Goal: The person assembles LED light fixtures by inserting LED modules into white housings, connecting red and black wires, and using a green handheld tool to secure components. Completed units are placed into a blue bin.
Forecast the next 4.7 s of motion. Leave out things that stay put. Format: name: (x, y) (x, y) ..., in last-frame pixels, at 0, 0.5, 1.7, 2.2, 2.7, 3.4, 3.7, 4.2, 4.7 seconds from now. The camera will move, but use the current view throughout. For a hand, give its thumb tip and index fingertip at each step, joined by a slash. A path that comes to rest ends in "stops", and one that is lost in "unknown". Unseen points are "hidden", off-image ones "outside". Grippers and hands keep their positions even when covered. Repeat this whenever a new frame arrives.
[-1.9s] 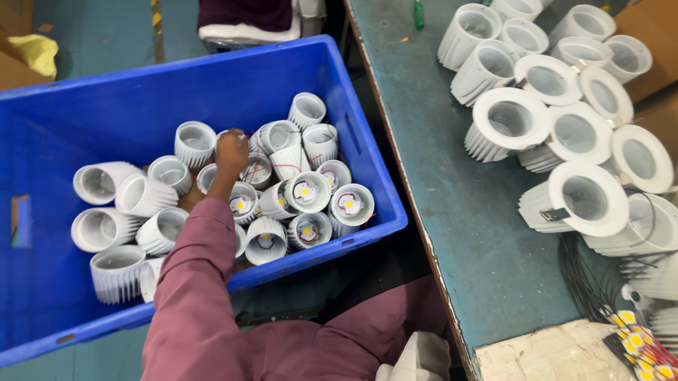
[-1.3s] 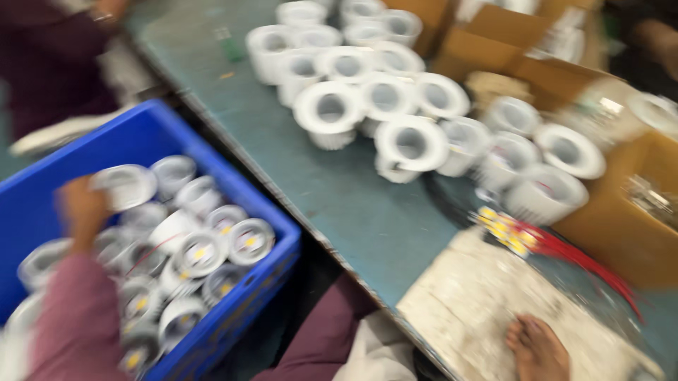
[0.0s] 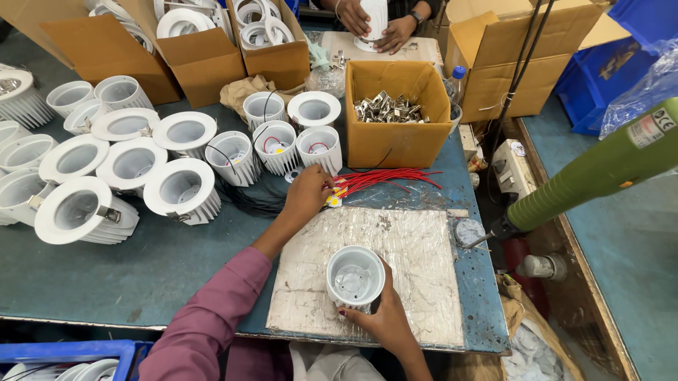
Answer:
LED chip with red and black wires: hidden (341, 171) (425, 342) (423, 339) (424, 338) (426, 334) (424, 333) (426, 333) (425, 311)
thin paste applicator stick: hidden hidden hidden hidden (466, 237) (469, 231) (467, 237) (484, 238) (479, 255)
left hand: (330, 192)/(329, 186) (332, 183)/(334, 176) (414, 341)/(423, 334) (413, 339)/(420, 332) (412, 336)/(420, 332) (410, 330)/(420, 326) (411, 331)/(420, 326) (412, 330)/(422, 325) (415, 311)/(421, 304)
right hand: (339, 313)/(375, 256) (377, 309)/(396, 263) (485, 241)/(482, 230) (484, 240)/(472, 231) (482, 231)/(479, 227) (485, 233)/(479, 226) (485, 237)/(475, 229) (496, 243)/(492, 242) (499, 258)/(492, 254)

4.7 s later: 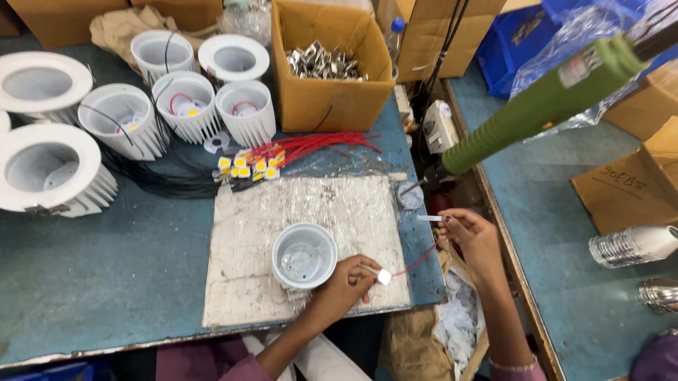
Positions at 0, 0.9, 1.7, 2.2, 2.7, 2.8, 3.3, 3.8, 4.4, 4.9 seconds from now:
LED chip with red and black wires: (383, 277) (384, 266) (385, 268) (386, 268) (387, 268) (386, 268) (386, 269) (386, 268) (381, 279) (348, 303)
thin paste applicator stick: (430, 218) (390, 273) (395, 275) (394, 275) (400, 273) (400, 272) (402, 279) (401, 278) (414, 240) (423, 211)
left hand: (374, 279)/(379, 271) (376, 271)/(374, 257) (375, 271)/(369, 259) (376, 271)/(370, 258) (376, 271)/(370, 258) (376, 271)/(371, 259) (375, 271)/(369, 259) (374, 271)/(369, 259) (372, 281)/(369, 275) (332, 311)/(335, 294)
right hand: (448, 220)/(442, 216) (398, 292)/(401, 286) (404, 297)/(405, 290) (405, 292)/(404, 283) (416, 288)/(416, 280) (416, 286)/(416, 277) (409, 294)/(410, 284) (419, 291)/(420, 284) (422, 217)/(424, 206) (383, 311)/(365, 282)

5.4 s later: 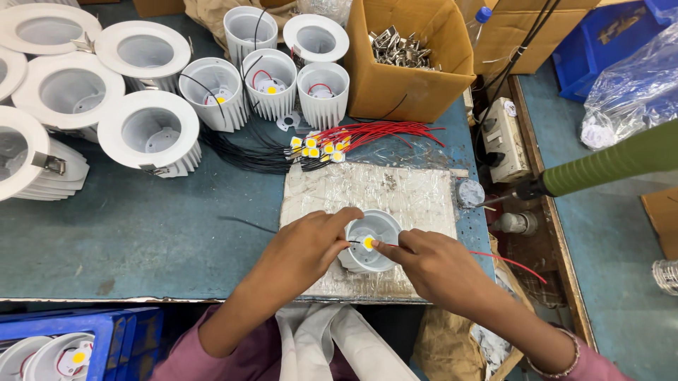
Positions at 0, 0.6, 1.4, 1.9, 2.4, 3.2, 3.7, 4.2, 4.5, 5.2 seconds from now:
small white plastic LED holder ring: (288, 121) (288, 121) hidden hidden hidden (372, 229) (385, 247) (366, 241) (369, 246) (369, 249)
left hand: (349, 245)/(358, 215) (361, 245)/(376, 220) (297, 141)/(294, 132) (287, 140)/(292, 126) (285, 134)/(286, 126) (346, 231)/(350, 215) (369, 253)/(376, 238) (363, 233)/(369, 208) (369, 236)/(371, 213) (356, 240)/(361, 232)
right hand: (404, 262)/(373, 243) (398, 256)/(389, 253) (395, 255)/(367, 240) (396, 259)/(366, 247) (507, 279)/(496, 258) (475, 306)/(464, 273) (395, 261)/(396, 246) (374, 254)/(370, 244) (380, 258)/(370, 247) (413, 284)/(405, 277)

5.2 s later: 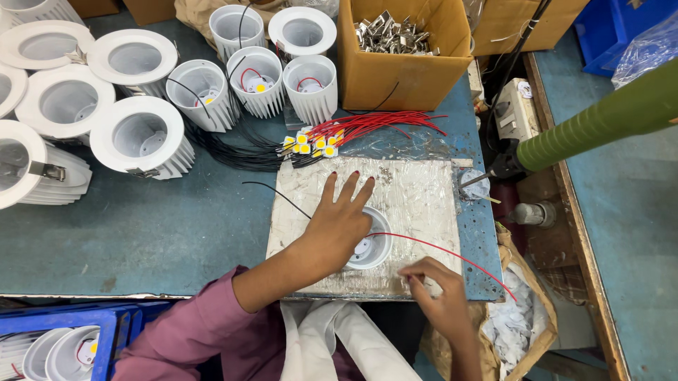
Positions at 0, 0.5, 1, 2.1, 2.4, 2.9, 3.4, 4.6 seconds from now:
left hand: (348, 238)/(353, 229) (346, 252)/(358, 222) (344, 249)/(353, 225) (344, 251)/(351, 230) (344, 254)/(352, 233) stops
right hand: (410, 282)/(401, 274) (403, 259)/(394, 252) (403, 258)/(395, 252) (403, 257)/(395, 251) (365, 278)/(385, 218) (341, 277)/(373, 232) (379, 262)/(383, 223) (428, 201)/(422, 192)

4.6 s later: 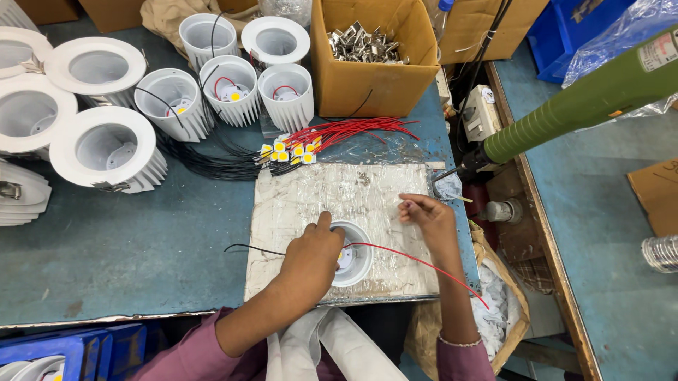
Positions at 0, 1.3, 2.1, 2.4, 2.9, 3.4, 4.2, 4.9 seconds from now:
green electric screwdriver: (581, 104) (591, 131) (566, 127) (566, 125) (580, 133) (575, 165) (496, 191) (486, 199)
right hand: (408, 205)/(402, 197) (442, 205)/(444, 202) (409, 216)/(410, 207) (422, 217)/(425, 182) (630, 145)/(582, 116) (664, 147)/(597, 149) (566, 239)/(443, 202) (532, 255)/(431, 208)

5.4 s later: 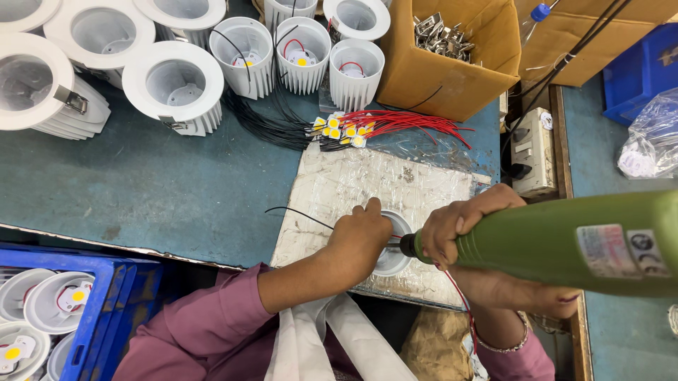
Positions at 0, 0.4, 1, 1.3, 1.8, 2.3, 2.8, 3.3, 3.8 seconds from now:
green electric screwdriver: (553, 241) (558, 236) (548, 233) (556, 238) (552, 229) (548, 220) (553, 223) (568, 217) (634, 270)
left hand: (368, 245)/(372, 235) (369, 245)/(373, 236) (367, 247)/(373, 235) (368, 244)/(373, 235) (367, 243)/(371, 234) (366, 243)/(371, 234) (370, 243)/(372, 235) (370, 241)/(374, 231) (384, 206)/(380, 200)
right hand: (587, 308)/(471, 225) (604, 303)/(488, 221) (578, 305)/(477, 212) (597, 310)/(495, 216) (613, 294)/(491, 214) (584, 286)/(478, 206) (599, 293)/(487, 214) (606, 290)/(493, 209) outside/(676, 267)

